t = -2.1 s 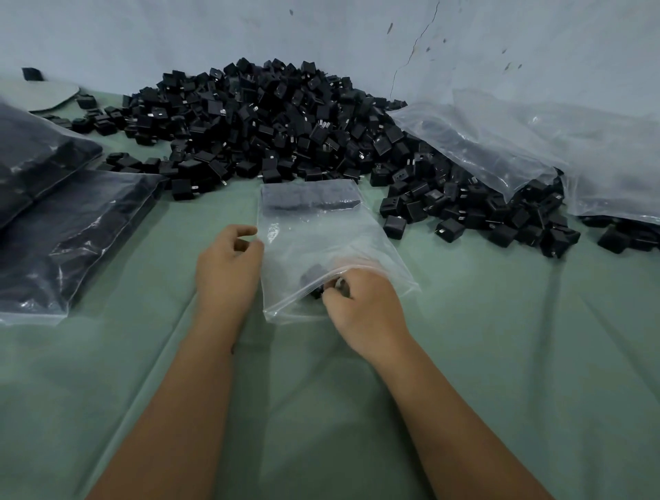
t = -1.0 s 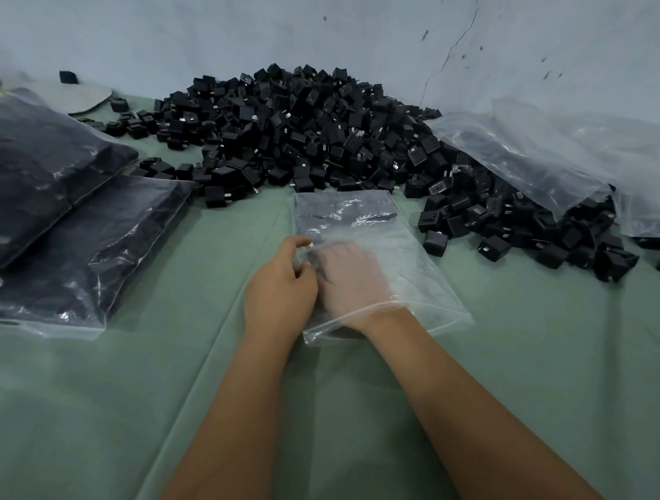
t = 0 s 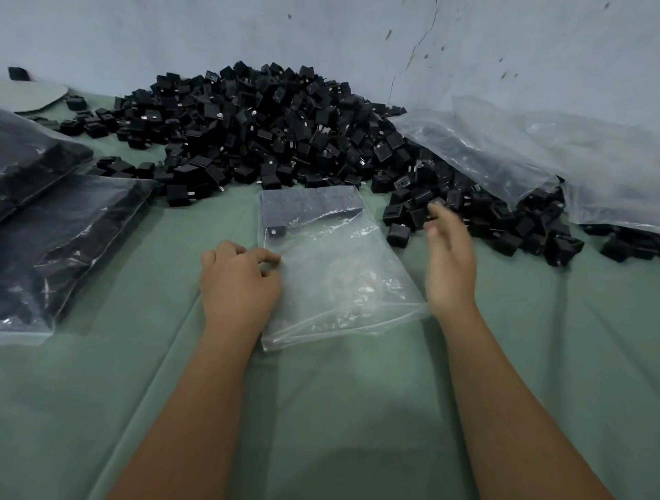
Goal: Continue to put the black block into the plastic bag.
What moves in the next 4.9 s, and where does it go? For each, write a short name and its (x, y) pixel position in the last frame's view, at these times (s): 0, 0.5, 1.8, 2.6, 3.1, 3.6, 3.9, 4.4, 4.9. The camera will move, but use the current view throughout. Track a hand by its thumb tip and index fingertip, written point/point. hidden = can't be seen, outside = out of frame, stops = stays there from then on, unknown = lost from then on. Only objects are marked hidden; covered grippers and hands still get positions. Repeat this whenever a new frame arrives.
black plug block: (398, 235) (398, 241) (325, 273) (321, 289) (327, 303) (325, 272) (312, 251) (292, 228) (298, 229)
left hand: (262, 267)/(277, 254) (293, 266)/(314, 261) (327, 283)/(330, 279) (308, 254)/(311, 253) (246, 231)/(270, 241) (252, 246)/(269, 243) (249, 260)/(247, 237) (255, 258)/(257, 236) (257, 259)/(284, 248)
right hand: (433, 229)/(427, 201) (403, 258)/(395, 220) (331, 290)/(330, 260) (319, 300)/(320, 281) (302, 300)/(322, 313) (310, 299)/(311, 278) (303, 277)/(304, 264) (285, 259)/(290, 227) (304, 338)/(296, 331)

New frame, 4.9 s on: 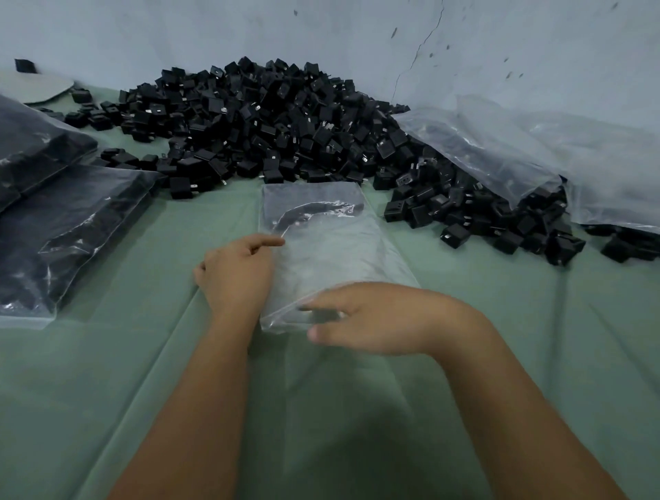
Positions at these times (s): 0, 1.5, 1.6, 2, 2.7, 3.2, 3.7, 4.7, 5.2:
black plug block: (455, 235) (348, 264) (308, 287) (332, 286) (337, 263) (332, 231) (317, 218) stops
left hand: (258, 250)/(285, 241) (329, 284)/(351, 286) (313, 286)/(339, 285) (344, 273)/(344, 264) (231, 219)/(268, 228) (247, 223)/(277, 228) (253, 222)/(280, 227) (286, 243)/(304, 250) (291, 243)/(308, 248)
right hand: (303, 328)/(296, 322) (336, 277)/(353, 242) (305, 296)/(312, 265) (321, 289)/(333, 280) (333, 288)/(328, 282) (314, 260)/(319, 235) (310, 244)/(309, 216) (519, 232)/(513, 221) (466, 220)/(486, 209)

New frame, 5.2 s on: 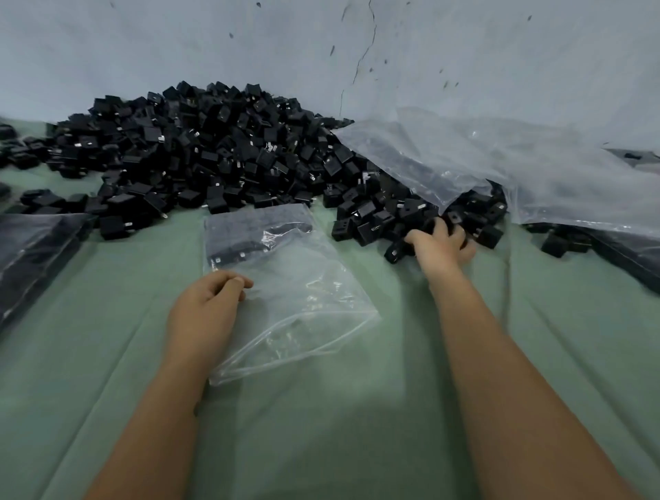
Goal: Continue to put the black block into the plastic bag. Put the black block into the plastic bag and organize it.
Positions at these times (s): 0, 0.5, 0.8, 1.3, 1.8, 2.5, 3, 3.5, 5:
clear plastic zip bag: (280, 289) (280, 289) (280, 289) (280, 289) (265, 274) (277, 287) stops
black plug block: (438, 239) (407, 263) (406, 269) (394, 254) (267, 317) (292, 316) (286, 296) (292, 254) (283, 245)
left hand: (234, 278)/(252, 281) (232, 280)/(251, 280) (228, 276)/(247, 283) (305, 354)/(304, 295) (249, 281)/(250, 294) (168, 264)/(216, 271) (200, 275)/(219, 270) (208, 283)/(222, 273) (218, 307)/(231, 287)
right hand: (411, 233)/(431, 219) (412, 269)/(412, 242) (397, 272)/(400, 253) (378, 253)/(390, 249) (271, 324)/(270, 309) (291, 330)/(291, 337) (287, 323)/(285, 330) (289, 290)/(290, 260) (354, 354)/(332, 350)

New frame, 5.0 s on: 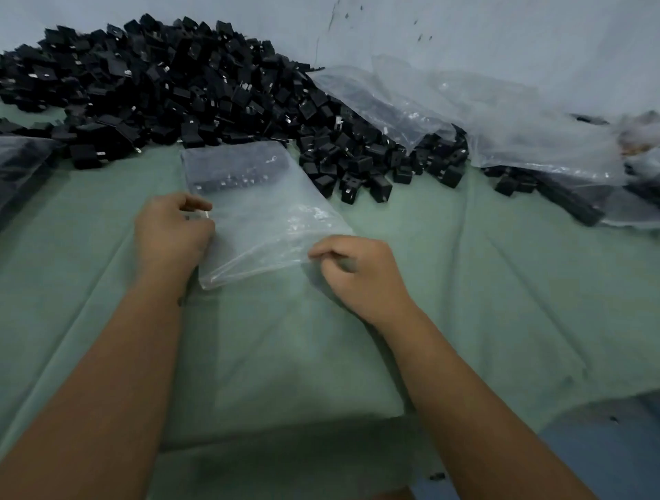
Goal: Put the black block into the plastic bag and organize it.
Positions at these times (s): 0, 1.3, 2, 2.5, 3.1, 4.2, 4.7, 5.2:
clear plastic zip bag: (258, 211) (257, 203) (251, 196) (256, 196) (258, 209) (263, 211) stops
black plug block: (351, 190) (358, 185) (248, 218) (258, 222) (260, 211) (290, 193) (290, 182) (281, 173)
left hand: (201, 225)/(212, 208) (272, 238)/(287, 221) (243, 208)/(247, 204) (252, 198)/(251, 192) (169, 176)/(202, 186) (221, 205)/(233, 189) (229, 214)/(239, 202) (233, 212)/(241, 202)
right hand: (327, 256)/(309, 254) (350, 191)/(359, 166) (267, 233)/(253, 215) (270, 270)/(258, 227) (272, 225)/(269, 231) (272, 232)/(285, 212) (260, 230)/(284, 191) (265, 203)/(280, 201)

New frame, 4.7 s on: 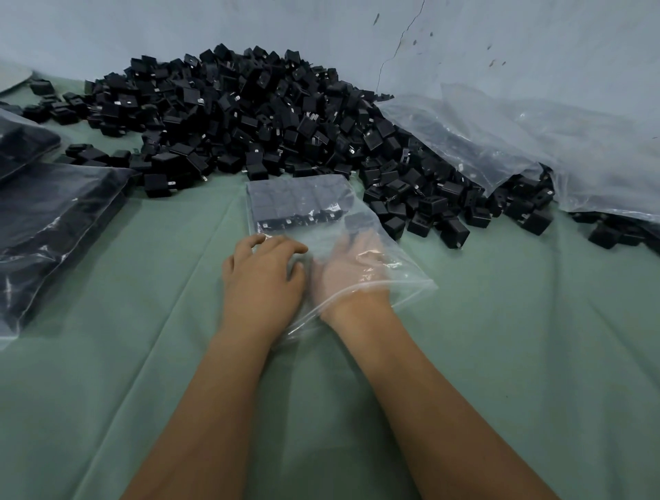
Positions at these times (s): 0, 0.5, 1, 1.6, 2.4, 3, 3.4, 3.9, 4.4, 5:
clear plastic zip bag: (325, 253) (327, 251) (327, 252) (320, 254) (320, 254) (322, 256) (316, 250) (327, 238) (327, 251) (329, 250)
black plug block: (358, 224) (350, 215) (346, 210) (351, 211) stops
black plug block: (394, 227) (394, 227) (394, 227) (394, 227) (397, 230) (412, 230) (373, 222) (333, 267) (317, 272) (288, 264)
left hand: (294, 259)/(305, 244) (298, 256)/(306, 244) (297, 255)/(306, 245) (296, 258)/(305, 247) (297, 266)/(303, 255) (307, 263)/(306, 255) (344, 294)/(346, 297) (327, 242)/(328, 249) (233, 214)/(263, 211) (247, 250)/(248, 227)
right hand: (322, 273)/(349, 231) (330, 246)/(344, 243) (320, 253)/(332, 242) (328, 312)/(358, 329) (398, 231)/(387, 209) (401, 232)/(413, 219) (362, 231)/(377, 202) (334, 279)/(335, 260) (312, 267)/(318, 262) (317, 277)/(306, 295)

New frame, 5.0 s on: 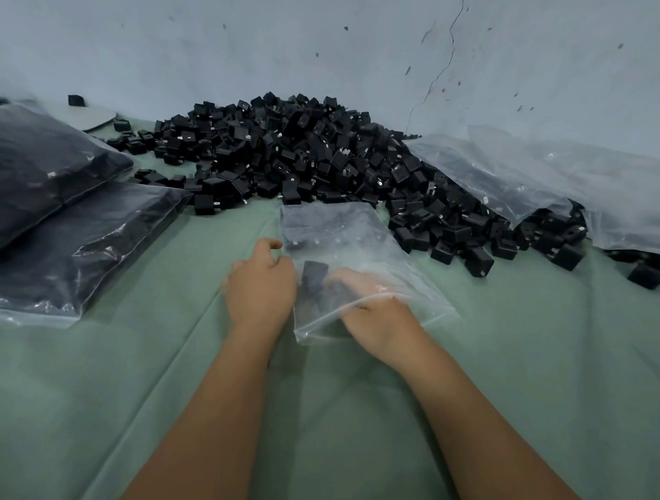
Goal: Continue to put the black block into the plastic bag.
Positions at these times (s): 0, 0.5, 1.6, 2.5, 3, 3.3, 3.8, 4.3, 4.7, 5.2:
clear plastic zip bag: (353, 269) (351, 271) (350, 277) (345, 256) (343, 254) (346, 262) (346, 268) stops
black plug block: (313, 276) (299, 261) (300, 258) (300, 258) hidden hidden hidden hidden hidden hidden
black plug block: (478, 262) (478, 262) (491, 261) (327, 284) (338, 282) (345, 287) (339, 296) (327, 277) (323, 263) (316, 259)
left hand: (277, 262)/(279, 242) (279, 273)/(306, 245) (283, 256)/(303, 248) (332, 301)/(330, 311) (335, 256)/(339, 261) (349, 256)/(354, 264) (263, 253)/(274, 236) (281, 263)/(264, 231) (283, 264)/(270, 234) (286, 263)/(280, 236)
right hand: (339, 291)/(328, 309) (302, 272)/(297, 275) (488, 256)/(489, 234) (336, 289)/(334, 260) (343, 293)/(344, 273) (349, 275)/(353, 282) (350, 299)/(359, 310) (331, 296)/(333, 303) (321, 287)/(318, 286) (303, 288)/(316, 281)

